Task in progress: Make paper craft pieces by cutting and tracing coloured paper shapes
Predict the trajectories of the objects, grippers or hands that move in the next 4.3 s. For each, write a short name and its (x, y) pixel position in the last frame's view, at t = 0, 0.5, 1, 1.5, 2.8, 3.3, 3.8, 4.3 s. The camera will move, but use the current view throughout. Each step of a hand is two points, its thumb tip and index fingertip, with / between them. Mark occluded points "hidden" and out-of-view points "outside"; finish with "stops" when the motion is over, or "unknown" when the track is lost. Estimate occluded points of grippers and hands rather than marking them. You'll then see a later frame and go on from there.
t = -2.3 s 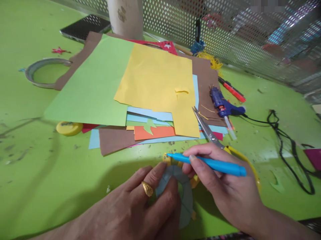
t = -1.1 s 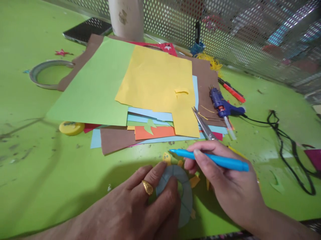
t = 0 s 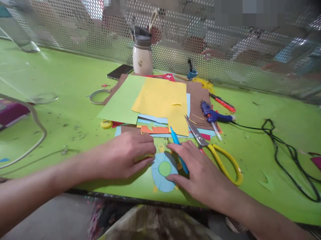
blue marker pen: (179, 151) (180, 148) (180, 143) (179, 137) (187, 141) (187, 131) (181, 123) (181, 122)
blue and yellow paper turtle: (165, 170) (165, 170) (165, 171) (164, 171) (169, 169) (161, 153) (161, 149) (161, 145)
left hand: (154, 160)/(152, 164) (156, 169)/(151, 156) (161, 167)/(155, 157) (159, 161)/(154, 157) (166, 157)/(162, 137) (161, 140)/(159, 118) (155, 123)/(155, 112) (161, 133)/(158, 119)
right hand: (170, 174)/(166, 150) (170, 174)/(168, 146) (169, 174)/(168, 144) (169, 174)/(168, 145) (172, 170)/(173, 141) (173, 144)/(176, 131) (168, 140)/(169, 124) (169, 136)/(171, 123)

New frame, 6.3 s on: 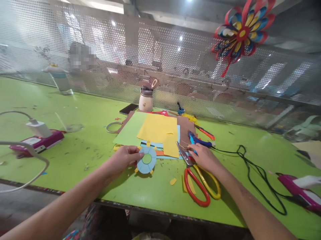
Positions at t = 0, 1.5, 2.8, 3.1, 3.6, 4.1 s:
blue marker pen: (193, 141) hidden (209, 163) stops
blue and yellow paper turtle: (146, 159) (156, 164) (158, 168) (158, 169) (157, 169) (137, 151)
left hand: (149, 155)/(145, 159) (157, 159)/(154, 163) (151, 159)/(150, 161) (150, 163)/(150, 164) (154, 164)/(148, 165) (135, 147)/(131, 148)
right hand: (190, 151)/(188, 148) (207, 159)/(203, 155) (165, 165)/(168, 172) (165, 166)/(168, 172) (165, 165)/(167, 172) (178, 162)/(176, 164)

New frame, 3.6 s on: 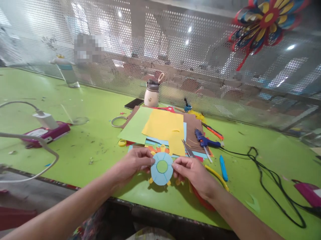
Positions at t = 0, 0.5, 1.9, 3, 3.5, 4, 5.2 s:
blue and yellow paper turtle: (162, 167) (142, 148) (100, 148) (105, 152) stops
light green paper sheet: (136, 126) (136, 126) (136, 126) (136, 126) (135, 137) (133, 163) (161, 154)
left hand: (159, 162)/(153, 163) (140, 143)/(135, 144) (98, 142)/(95, 132) (130, 130)/(127, 127) unknown
right hand: (171, 164)/(173, 172) (185, 162)/(183, 164) (200, 169)/(198, 171) (194, 167)/(192, 169) (191, 166)/(190, 169) (170, 174)/(166, 148) (172, 183)/(166, 175)

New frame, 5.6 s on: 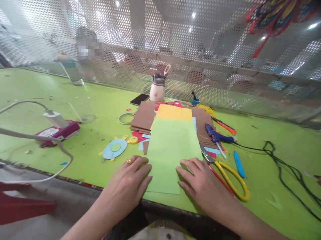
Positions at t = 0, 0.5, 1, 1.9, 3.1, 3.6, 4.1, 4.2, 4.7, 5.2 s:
blue and yellow paper turtle: (115, 148) (115, 148) (117, 146) (118, 148) hidden (118, 150) (114, 151) (110, 152) (161, 155) (161, 171)
left hand: (151, 175)/(154, 172) (109, 142)/(109, 139) (122, 148)/(115, 133) (120, 146)/(110, 148) unknown
right hand: (181, 181)/(176, 172) (177, 187)/(172, 181) (178, 187)/(172, 180) (178, 188)/(173, 180) (179, 190)/(173, 181) (142, 172)/(142, 170) (121, 166)/(118, 160) (120, 162)/(122, 160) (180, 169)/(170, 164) (173, 182)/(173, 184)

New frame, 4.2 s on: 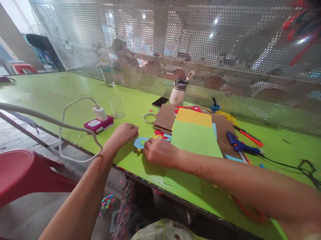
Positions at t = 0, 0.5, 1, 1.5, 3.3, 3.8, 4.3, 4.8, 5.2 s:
blue marker pen: (268, 175) (268, 175) (268, 175) (268, 175) (263, 172) (267, 176) (294, 175) (205, 159) (204, 160)
blue and yellow paper turtle: (142, 143) (189, 150) (184, 167) (184, 167) (186, 166) (186, 167) (186, 167) (183, 169) (183, 171)
left hand: (141, 128)/(138, 130) (175, 146)/(170, 135) (168, 167)/(172, 167) (169, 172)/(179, 171) (186, 173)/(188, 174) (185, 175)/(189, 174) (186, 176)/(190, 176) (180, 176)/(185, 176) (177, 179)/(186, 174)
right hand: (148, 153)/(148, 152) (206, 166)/(195, 160) (196, 178)/(194, 181) (197, 178)/(195, 182) (277, 177)/(260, 174) (271, 169)/(265, 178) (266, 164)/(263, 158) (199, 155)/(197, 157) (196, 157)/(195, 158)

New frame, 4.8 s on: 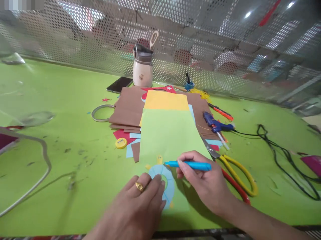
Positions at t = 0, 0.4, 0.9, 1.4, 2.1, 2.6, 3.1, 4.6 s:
blue marker pen: (188, 165) (185, 166) (185, 166) (184, 166) (185, 165) (187, 164) (194, 163) (198, 171)
left hand: (159, 202)/(165, 196) (156, 203)/(166, 188) (162, 204)/(166, 189) (164, 200)/(165, 188) (160, 205)/(166, 188) (157, 202)/(166, 188) (159, 202)/(170, 187) (158, 200)/(168, 192)
right hand: (180, 165)/(178, 166) (177, 167)/(175, 167) (176, 166)/(175, 168) (176, 165)/(174, 167) (177, 162)/(176, 166) (178, 162)/(178, 168) (186, 159)/(187, 170) (187, 169)/(185, 172)

